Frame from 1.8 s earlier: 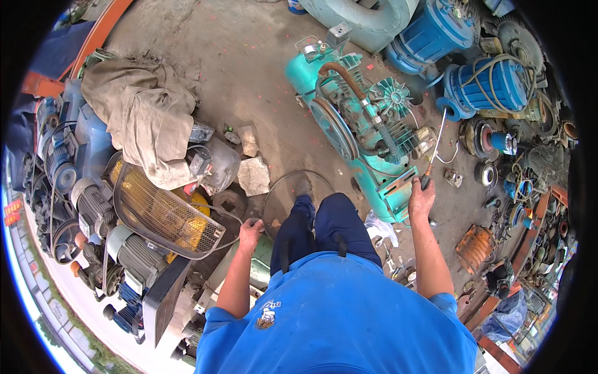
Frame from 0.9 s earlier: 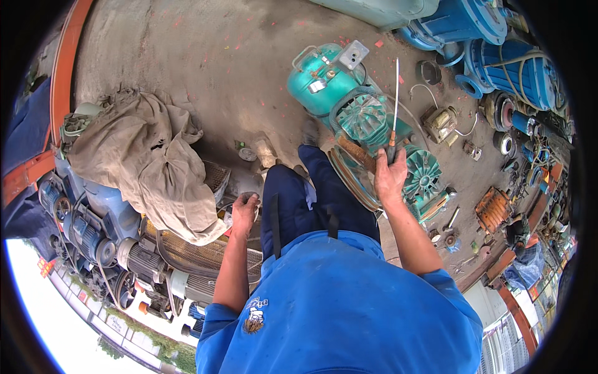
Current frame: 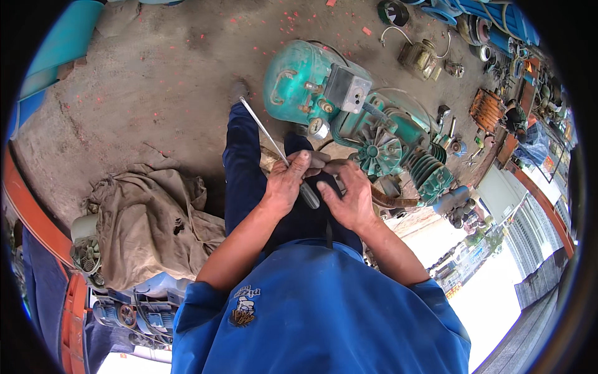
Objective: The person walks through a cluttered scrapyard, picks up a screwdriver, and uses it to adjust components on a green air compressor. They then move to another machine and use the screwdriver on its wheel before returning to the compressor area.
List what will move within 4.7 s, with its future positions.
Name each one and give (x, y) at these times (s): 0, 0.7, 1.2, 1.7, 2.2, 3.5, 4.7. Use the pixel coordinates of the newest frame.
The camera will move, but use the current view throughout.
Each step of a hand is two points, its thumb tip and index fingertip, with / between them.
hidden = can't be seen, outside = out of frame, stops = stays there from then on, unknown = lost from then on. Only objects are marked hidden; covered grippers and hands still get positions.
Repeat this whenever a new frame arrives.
long screwdriver with black and orange handle: (283, 158) (211, 166) (217, 157) (282, 84) (307, 77) (297, 50) (295, 49)
grey pressure switch cover: (348, 90) (390, 116) (314, 162) (360, 172) (378, 172) (386, 168) (379, 168)
left hand: (304, 152)/(319, 165) (221, 154)/(231, 161) (233, 149)/(238, 152) (304, 102)/(300, 94) (327, 101)/(329, 89) (313, 78)/(308, 69) (309, 71)/(305, 67)
right hand: (323, 188)/(332, 168) (396, 123)/(425, 119) (317, 186)/(327, 152) (347, 199)/(379, 174) (363, 207)/(399, 184) (364, 196)/(407, 180) (377, 198)/(395, 182)

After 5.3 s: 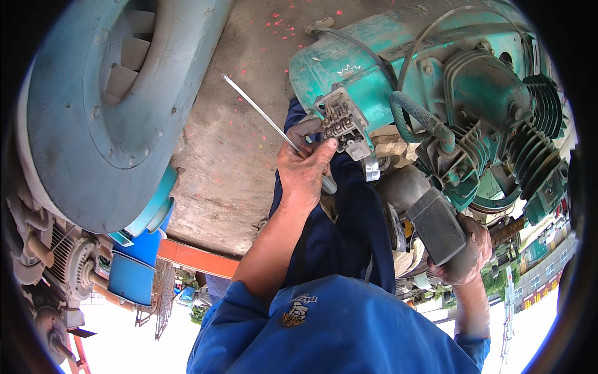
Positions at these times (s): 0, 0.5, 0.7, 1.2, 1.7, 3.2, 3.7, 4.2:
long screwdriver with black and orange handle: (288, 140) (293, 144) (286, 148) (276, 147) (274, 139) (316, 77) (323, 79) (330, 65)
grey pressure switch cover: (436, 225) (442, 226) (439, 232) (441, 252) (437, 244) (279, 175) (286, 148) (289, 142)
left hand: (334, 140)/(318, 124) (342, 153)/(329, 128) (337, 158)/(323, 132) (328, 168)/(315, 136) (325, 161)/(310, 129) (364, 138)/(390, 77) (358, 138)/(395, 104) (352, 103)/(377, 84)
right hand: (434, 254)/(468, 222) (435, 260)/(476, 221) (432, 263)/(474, 226) (430, 276)/(456, 245) (431, 267)/(467, 234) (284, 190)/(287, 168) (288, 159)/(294, 138) (291, 152)/(298, 132)

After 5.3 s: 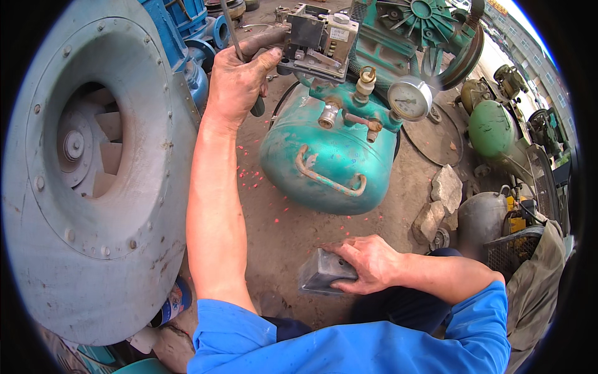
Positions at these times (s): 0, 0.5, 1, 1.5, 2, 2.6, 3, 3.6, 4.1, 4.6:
long screwdriver with black and orange handle: (237, 49) (252, 48) (259, 51) (261, 48) (245, 52) (253, 50) (249, 60) (283, 111) (275, 124) (277, 130)
left hand: (283, 50)/(282, 33) (287, 52)/(294, 32) (296, 58)/(298, 45) (304, 55)/(296, 41) (289, 50)/(286, 40) (304, 55)/(292, 39) (322, 47)/(318, 34) (330, 43)/(330, 30) (324, 69)/(325, 71) (327, 88)/(331, 83)

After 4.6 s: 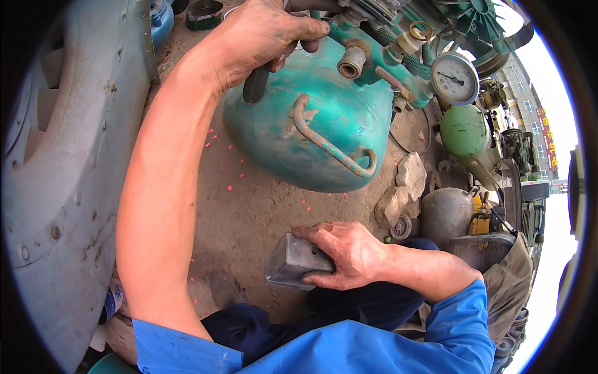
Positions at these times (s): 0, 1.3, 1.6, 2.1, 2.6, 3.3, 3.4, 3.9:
long screwdriver with black and orange handle: (262, 71) (210, 38) (216, 33) (271, 19) (293, 9) (253, 57) (249, 58) (249, 27)
grey pressure switch cover: (297, 262) (284, 258) stops
left hand: (347, 32)/(352, 29) outside outside outside outside/(348, 7) outside/(337, 2) outside/(332, 5) (296, 23)/(288, 30)
right hand: (313, 280)/(300, 231) (297, 271)/(286, 230) (298, 271)/(287, 229) (299, 271)/(289, 230) (301, 268)/(290, 228) (302, 270)/(292, 232) (302, 271)/(291, 231) (298, 272)/(285, 231)

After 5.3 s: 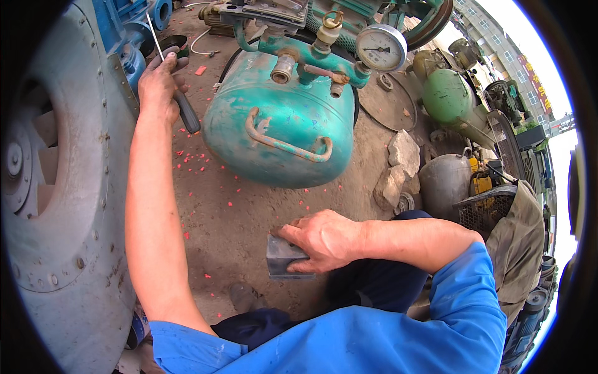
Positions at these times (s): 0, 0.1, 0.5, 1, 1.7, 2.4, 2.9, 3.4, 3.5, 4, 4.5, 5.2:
long screwdriver with black and orange handle: (165, 65) (163, 64) (160, 63) (164, 61) (166, 59) (171, 57) (181, 65) (181, 71) (181, 71) (165, 74) (173, 66) (190, 48)
grey pressure switch cover: (289, 256) (289, 257) (290, 257) (292, 257) (293, 257) (297, 257) (302, 261) (300, 258) (299, 258) (294, 256) (300, 260) (303, 260)
left hand: (171, 54)/(177, 49) (169, 52)/(175, 48) (162, 47)/(176, 48) (162, 47)/(180, 46) (165, 49)/(178, 43) (176, 44)/(179, 43) (192, 26)/(200, 28) (187, 32)/(195, 33) (181, 40)/(189, 41) (164, 62)/(173, 60) (174, 51)/(187, 54) (205, 24)/(217, 38)
right hand: (297, 268)/(286, 237) (296, 267)/(287, 239) (297, 268)/(288, 240) (299, 267)/(289, 238) (300, 266)/(290, 237) (303, 266)/(296, 240) (309, 267)/(296, 236) (305, 265)/(293, 235) (303, 264)/(292, 236) (297, 262)/(290, 236) (305, 267)/(296, 239) (306, 266)/(302, 241)

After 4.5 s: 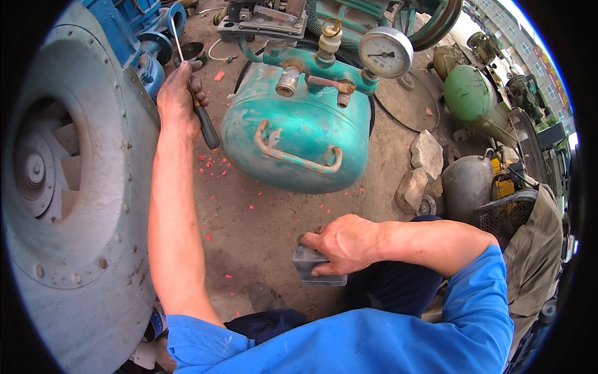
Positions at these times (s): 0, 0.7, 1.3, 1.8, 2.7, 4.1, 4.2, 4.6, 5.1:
long screwdriver with black and orange handle: (188, 79) (200, 64) (214, 59) (211, 37) (217, 38) (155, 64) (155, 61) (140, 63) (140, 91)
grey pressure switch cover: (317, 265) (320, 265) (320, 264) (318, 264) (318, 262) outside outside outside outside
left hand: (187, 64)/(201, 65) (211, 40)/(226, 51) (225, 31)/(243, 42) (257, 27)/(251, 9) (268, 31)/(255, 10) (170, 30)/(177, 34) (170, 27)/(179, 31) (152, 20)/(175, 23) (124, 11)/(237, 8)

